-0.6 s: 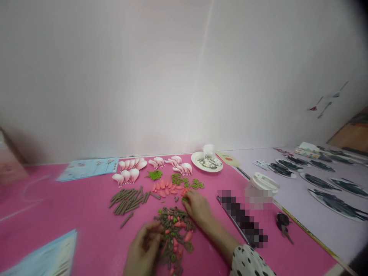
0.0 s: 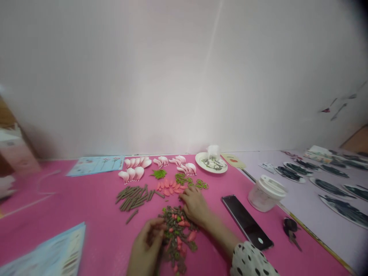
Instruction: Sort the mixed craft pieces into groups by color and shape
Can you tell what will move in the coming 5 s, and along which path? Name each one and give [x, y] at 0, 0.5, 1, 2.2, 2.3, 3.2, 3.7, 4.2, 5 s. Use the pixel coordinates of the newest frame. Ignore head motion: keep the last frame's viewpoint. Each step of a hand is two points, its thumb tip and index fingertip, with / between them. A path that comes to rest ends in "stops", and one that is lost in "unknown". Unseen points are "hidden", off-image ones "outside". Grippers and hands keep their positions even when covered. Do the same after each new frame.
brown plastic stem: hidden hidden hidden hidden hidden [152, 227] [147, 219] [152, 189] [152, 189]
left hand: [167, 227]/[164, 223] [158, 221]/[156, 218] [154, 219]/[152, 217] [146, 228]/[152, 216] [143, 228]/[150, 218] [146, 225]/[148, 231] [142, 218]/[146, 221] [150, 219]/[155, 216] [149, 216]/[152, 206]
right hand: [186, 203]/[181, 201] [179, 201]/[180, 203] [180, 204]/[182, 203] [189, 197]/[187, 196] unknown

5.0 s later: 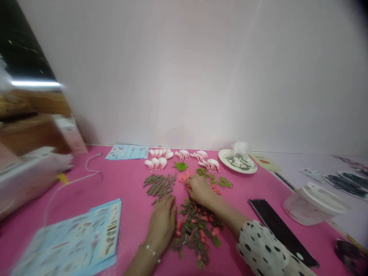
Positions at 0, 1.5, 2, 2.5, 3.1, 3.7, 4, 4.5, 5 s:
left hand: [173, 205]/[175, 197] [170, 209]/[173, 208] [176, 213]/[180, 216] [176, 212]/[180, 216] [177, 211]/[181, 213] [175, 205]/[177, 207] [181, 210]/[185, 212] [192, 220]/[195, 214] [195, 222]/[193, 221]
right hand: [189, 188]/[186, 190] [175, 215]/[175, 213] [217, 190]/[215, 192] [216, 187]/[214, 194] [224, 221]/[217, 222] [206, 219]/[203, 221] [203, 217]/[202, 221] [196, 224]/[189, 220] [195, 229]/[192, 217]

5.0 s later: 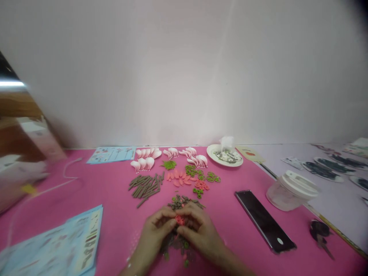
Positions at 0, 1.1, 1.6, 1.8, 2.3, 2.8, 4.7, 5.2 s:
small pink bud piece: [180, 220] [207, 195] [206, 194] hidden hidden hidden hidden hidden
left hand: [178, 220]/[176, 219] [163, 206]/[159, 208] [159, 204]/[156, 204] [163, 209]/[164, 210] [167, 219]/[169, 222] [168, 215]/[170, 216] [167, 212]/[169, 212] unknown
right hand: [178, 227]/[175, 216] [207, 194]/[204, 195] [210, 191]/[205, 192] [207, 207]/[201, 207] [201, 226]/[201, 231] [194, 211]/[195, 216] [217, 217]/[212, 220] [205, 196]/[207, 200]

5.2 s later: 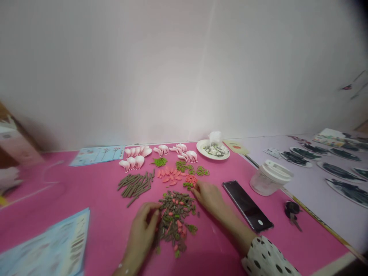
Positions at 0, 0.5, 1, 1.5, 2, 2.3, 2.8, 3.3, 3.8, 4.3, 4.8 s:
right hand: [194, 189]/[197, 193] [196, 197]/[191, 199] [192, 197]/[188, 199] [182, 194]/[187, 200] [188, 195]/[190, 202] [187, 196]/[191, 205] [199, 196]/[203, 202] [208, 227]/[204, 225] [190, 211]/[190, 214] [182, 240]/[181, 234] [179, 235]/[177, 237]

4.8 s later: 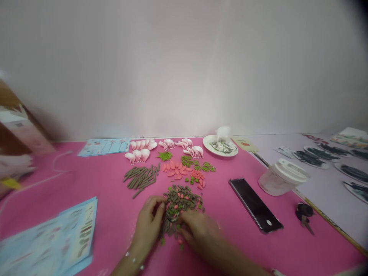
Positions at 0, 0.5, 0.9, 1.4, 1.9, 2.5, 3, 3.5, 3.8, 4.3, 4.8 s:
small green connector piece: hidden [186, 206] [178, 218] [193, 182] hidden hidden hidden hidden hidden hidden hidden
left hand: [165, 202]/[168, 202] [168, 207]/[172, 205] [178, 222]/[180, 220] [163, 199]/[164, 197] [160, 196]/[158, 195] [160, 196]/[158, 195] [160, 196]/[159, 195] [160, 196]/[160, 196] stops
right hand: [184, 229]/[182, 231] [188, 201]/[196, 211] [178, 216]/[181, 221] [196, 187]/[196, 187] [184, 213]/[181, 215] [179, 212]/[174, 213] [192, 205]/[190, 210] [190, 196]/[192, 200] [192, 175]/[193, 177] [210, 180]/[208, 180] [212, 181]/[207, 175]

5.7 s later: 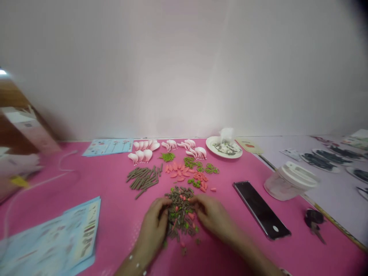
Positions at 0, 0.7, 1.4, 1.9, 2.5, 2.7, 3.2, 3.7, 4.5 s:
left hand: [167, 208]/[173, 204] [180, 234]/[179, 203] [179, 235]/[180, 202] [182, 230]/[181, 203] [173, 213]/[180, 210] [174, 215]/[180, 214] [172, 211]/[174, 213] [176, 227]/[182, 233] [176, 226]/[179, 231]
right hand: [199, 207]/[190, 205] [210, 194]/[208, 193] [209, 208]/[203, 209] [196, 202]/[190, 203] [190, 200]/[183, 199] [187, 202]/[180, 200] [188, 196]/[191, 199] [199, 227]/[202, 229] [193, 207]/[187, 204]

